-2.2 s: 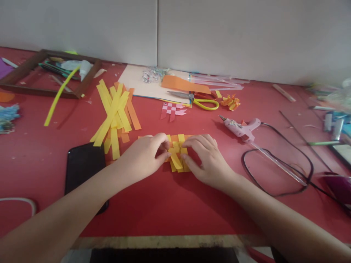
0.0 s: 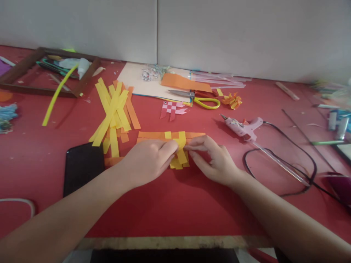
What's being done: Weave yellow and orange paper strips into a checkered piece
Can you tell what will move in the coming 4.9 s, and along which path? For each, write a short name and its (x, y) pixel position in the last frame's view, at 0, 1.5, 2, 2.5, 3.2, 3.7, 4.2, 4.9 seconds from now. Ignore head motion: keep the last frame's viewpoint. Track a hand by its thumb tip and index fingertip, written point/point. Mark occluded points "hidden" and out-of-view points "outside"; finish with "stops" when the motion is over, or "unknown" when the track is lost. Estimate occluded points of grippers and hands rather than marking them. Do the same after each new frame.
orange paper strip: (114, 161) (114, 166) (192, 152) (191, 154) (191, 153) (192, 150) (191, 149) hidden
left hand: (172, 155)/(171, 155) (173, 159)/(186, 149) (174, 159)/(182, 152) (176, 159)/(186, 147) (176, 159)/(184, 154) (177, 158)/(185, 148) (171, 151)/(176, 139) (169, 151)/(177, 139)
right hand: (194, 152)/(191, 148) (195, 153)/(187, 140) (201, 148)/(195, 147) (195, 151)/(194, 151) (197, 149)/(198, 152) (199, 147)/(200, 149) (195, 146)/(189, 141) (190, 150)/(182, 138)

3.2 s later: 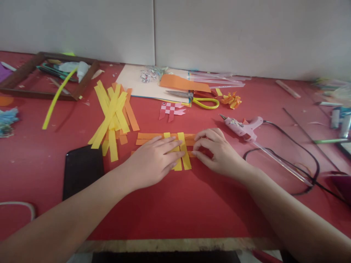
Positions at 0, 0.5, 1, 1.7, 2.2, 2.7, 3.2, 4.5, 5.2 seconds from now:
orange paper strip: (190, 154) (191, 151) (190, 150) hidden hidden hidden hidden (199, 149) (194, 152)
left hand: (175, 160)/(183, 154) (176, 159)/(184, 149) (169, 152)/(175, 140) (168, 152)/(176, 140) (169, 153)/(177, 140) (168, 153)/(177, 140) (167, 153)/(171, 141) (173, 156)/(178, 145) (172, 156)/(175, 142)
right hand: (196, 150)/(197, 153) (198, 147)/(199, 149) (194, 147)/(188, 141) (189, 150)/(181, 139) (189, 151)/(180, 139) (190, 152)/(180, 141) (187, 153)/(180, 143) (189, 146)/(184, 141) (182, 131)/(182, 134)

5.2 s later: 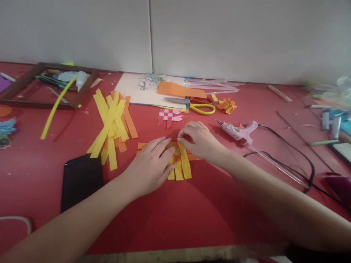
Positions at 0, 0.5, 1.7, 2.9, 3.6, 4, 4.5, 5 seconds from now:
orange paper strip: (192, 157) (192, 157) hidden hidden hidden hidden (137, 158) (137, 157)
left hand: (172, 163)/(173, 148) (171, 164)/(172, 150) (172, 162)/(176, 150) (163, 157)/(166, 150) (161, 154)/(166, 151) (164, 152)/(168, 149) (182, 180)/(184, 155) (184, 199)/(183, 156)
right hand: (180, 137)/(180, 140) (182, 141)/(181, 143) (187, 159)/(178, 153) (191, 156)/(187, 156) stops

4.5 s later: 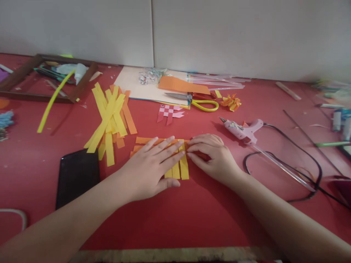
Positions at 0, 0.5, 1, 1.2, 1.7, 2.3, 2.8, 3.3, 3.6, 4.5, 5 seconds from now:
orange paper strip: (135, 154) (135, 154) (135, 154) (134, 154) (135, 154) (175, 155) stops
left hand: (180, 179)/(184, 153) (182, 198)/(183, 154) (182, 206)/(183, 153) (182, 207)/(183, 154) (182, 205)/(186, 153) (182, 204)/(184, 154) (183, 202)/(184, 152) (182, 178)/(183, 151) (172, 158)/(177, 145) (174, 161)/(176, 146) (174, 161)/(176, 147)
right hand: (191, 152)/(188, 152) (191, 152)/(188, 152) (191, 152)/(188, 152) (191, 152)/(188, 152) (191, 151)/(188, 152) (193, 164)/(182, 161) (191, 163)/(183, 164) (186, 171)/(186, 170) (186, 170)/(186, 169) (186, 155)/(179, 145) (186, 154)/(180, 145)

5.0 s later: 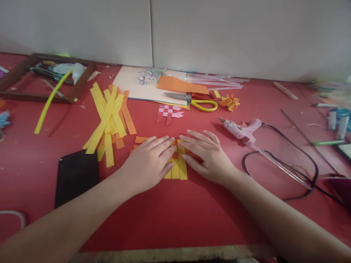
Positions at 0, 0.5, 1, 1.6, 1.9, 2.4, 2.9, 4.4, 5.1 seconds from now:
left hand: (173, 161)/(176, 147) (173, 161)/(176, 147) (169, 154)/(176, 148) (157, 137)/(162, 135) (156, 144)/(160, 145) (164, 150)/(165, 148) (163, 153)/(165, 148) (163, 153)/(165, 152) (163, 154)/(164, 152)
right hand: (186, 154)/(179, 145) (185, 155)/(179, 147) (257, 130)/(253, 124) (261, 128)/(243, 121) (203, 143)/(197, 141) (190, 155)/(184, 149) (187, 156)/(182, 154) (200, 154)/(180, 152) (199, 156)/(183, 159)

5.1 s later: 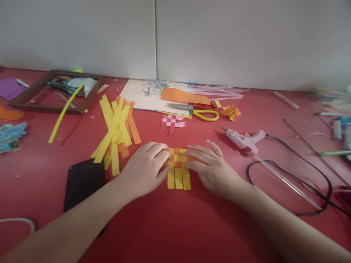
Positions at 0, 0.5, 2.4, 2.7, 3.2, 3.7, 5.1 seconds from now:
yellow and orange woven paper piece: (178, 164) (178, 165) (181, 158) (181, 159) (185, 172) stops
pink hot glue gun: (244, 140) (244, 140) hidden (244, 131) (234, 135) stops
left hand: (166, 164)/(168, 161) (167, 164)/(169, 161) (189, 190)/(186, 185) (191, 192)/(187, 187) (194, 218)/(190, 160) (199, 223)/(190, 158) (200, 224)/(188, 159)
right hand: (202, 166)/(186, 168) (216, 156)/(198, 152) unknown

